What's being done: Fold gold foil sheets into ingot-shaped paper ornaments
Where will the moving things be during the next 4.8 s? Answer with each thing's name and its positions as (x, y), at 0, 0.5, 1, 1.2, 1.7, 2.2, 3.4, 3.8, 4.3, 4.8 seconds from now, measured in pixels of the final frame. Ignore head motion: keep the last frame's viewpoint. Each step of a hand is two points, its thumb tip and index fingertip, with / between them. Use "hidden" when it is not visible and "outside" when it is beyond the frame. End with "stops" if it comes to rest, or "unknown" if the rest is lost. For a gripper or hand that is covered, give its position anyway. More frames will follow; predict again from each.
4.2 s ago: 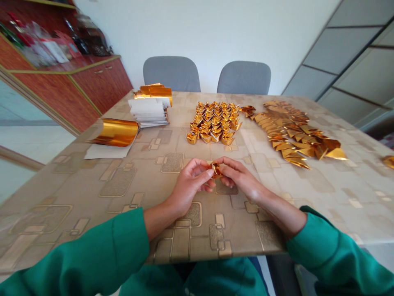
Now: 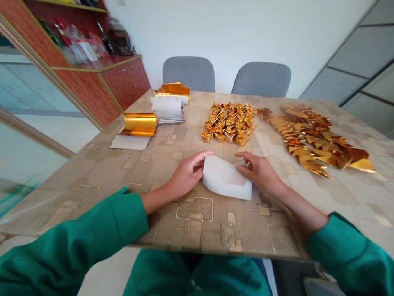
left hand: (206, 168)/(218, 156) (213, 184)/(221, 181) (212, 187)/(214, 186) (211, 185)/(211, 183) (216, 187)/(219, 175) (224, 215)/(225, 182) (205, 211)/(215, 184) (197, 201)/(206, 185) (198, 197)/(207, 185) (205, 188)/(207, 183)
right hand: (239, 167)/(235, 157) (240, 166)/(235, 158) (231, 196)/(228, 186) (238, 178)/(237, 183) (236, 173)/(242, 177) (237, 172)/(240, 177) (240, 191)/(237, 185) (250, 191)/(244, 185) (222, 194)/(220, 188) (231, 184)/(237, 186)

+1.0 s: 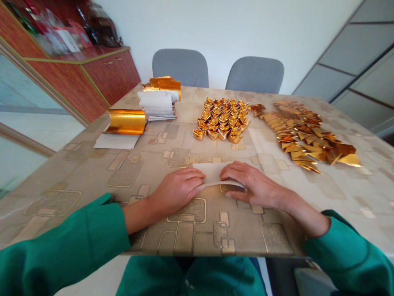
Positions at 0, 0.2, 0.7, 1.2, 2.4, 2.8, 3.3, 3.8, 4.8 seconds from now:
gold foil sheet with white back: (217, 177) (216, 174) (218, 171) (217, 171) (217, 172) (217, 172) (214, 173) (215, 173) (206, 171)
left hand: (205, 187)/(207, 186) (204, 185)/(204, 182) (209, 187)/(212, 174) (218, 215)/(219, 181) (198, 212)/(208, 183) (190, 202)/(199, 185) (190, 197)/(200, 184) (198, 188)/(200, 182) (198, 181)/(195, 182)
right hand: (225, 196)/(222, 186) (232, 177)/(231, 182) (230, 171)/(235, 175) (231, 171)/(234, 176) (234, 190)/(230, 183) (243, 190)/(238, 183) (215, 194)/(213, 188) (224, 183)/(231, 185) (200, 184)/(207, 179)

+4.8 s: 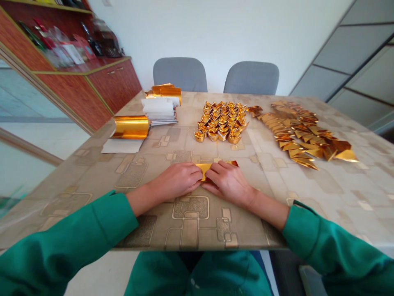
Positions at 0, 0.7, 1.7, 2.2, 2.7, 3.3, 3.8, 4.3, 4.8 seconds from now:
gold foil sheet with white back: (207, 170) (210, 171) (208, 172) (211, 171) (216, 171) stops
left hand: (200, 180)/(198, 182) (202, 174)/(202, 176) (199, 170)/(198, 172) (202, 187)/(208, 180) (194, 180)/(207, 177) (197, 182)/(213, 178) (191, 185)/(205, 181) (201, 186)/(208, 179) (206, 180)/(208, 173)
right hand: (202, 184)/(209, 179) (209, 181)/(214, 183) (213, 176)/(217, 181) (213, 180)/(215, 182) (218, 189)/(212, 188) (218, 190)/(211, 188) (219, 191)/(212, 188) (219, 189)/(211, 185) (231, 180)/(226, 178)

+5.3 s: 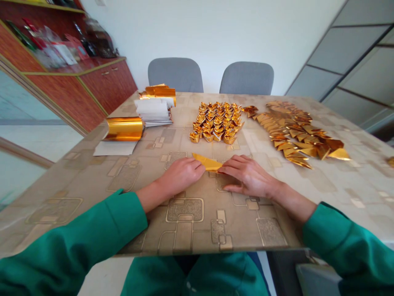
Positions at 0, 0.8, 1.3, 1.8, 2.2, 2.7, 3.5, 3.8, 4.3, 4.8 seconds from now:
gold foil sheet with white back: (209, 164) (205, 179) (203, 180) (203, 178) (203, 176) (205, 177) (205, 176) (208, 174) (204, 183) (204, 181)
left hand: (200, 169)/(197, 173) (204, 199)/(201, 182) (203, 191)/(203, 180) (194, 211)/(205, 204) (195, 214)/(205, 204) (199, 215)/(207, 201) (203, 205)/(203, 202) (203, 197)/(204, 196) stops
right hand: (223, 186)/(219, 173) (207, 192)/(208, 192) (201, 190)/(205, 189) (200, 187)/(207, 187) (199, 186)/(207, 184) (210, 200)/(209, 196) (214, 197)/(209, 192) (217, 193)/(213, 190) (212, 175)/(212, 176) (205, 175)/(201, 167)

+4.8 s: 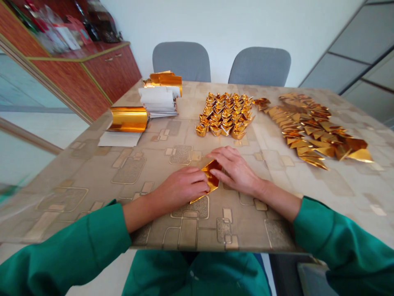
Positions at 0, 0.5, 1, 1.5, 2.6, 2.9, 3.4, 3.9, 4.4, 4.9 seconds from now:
gold foil sheet with white back: (210, 178) (208, 181) (208, 180) (220, 177) (217, 183) (216, 177) (216, 177) (216, 178) (215, 178) (213, 178)
left hand: (208, 191)/(207, 192) (205, 191)/(207, 176) (207, 190)/(210, 170) (212, 177)/(209, 181) (205, 199)/(212, 185) (206, 195)/(210, 185) (206, 199)/(215, 185) (207, 200)/(214, 189) (205, 207)/(213, 187) (197, 217)/(211, 188)
right hand: (211, 171)/(208, 163) (216, 174)/(214, 171) (212, 169)/(211, 166) (229, 179)/(230, 183) (224, 192)/(217, 179) (222, 179)/(223, 181) (218, 174)/(223, 173) (216, 174)/(222, 172) (220, 171)/(224, 172) (218, 177)/(225, 172)

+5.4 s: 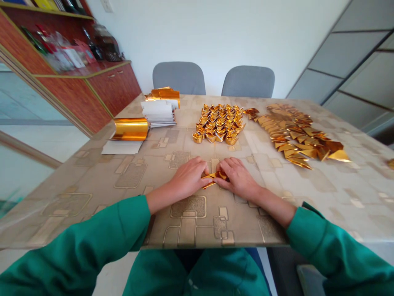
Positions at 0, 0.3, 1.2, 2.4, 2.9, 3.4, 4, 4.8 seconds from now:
gold foil sheet with white back: (211, 178) (212, 180) (214, 160) (209, 153) (204, 160) (211, 169) (209, 160) (210, 162)
left hand: (211, 179)/(207, 175) (210, 180)/(207, 179) (213, 163)/(208, 166) (213, 159)/(206, 161) (202, 158)/(200, 156) (214, 163)/(208, 164) (215, 165)/(207, 166) (218, 168)/(212, 166)
right hand: (214, 179)/(218, 174) (215, 173)/(214, 173) (236, 147)/(229, 149) (210, 172)/(212, 173) (217, 169)/(214, 151) (218, 176)/(209, 178) (218, 169)/(219, 172) (217, 167)/(223, 171)

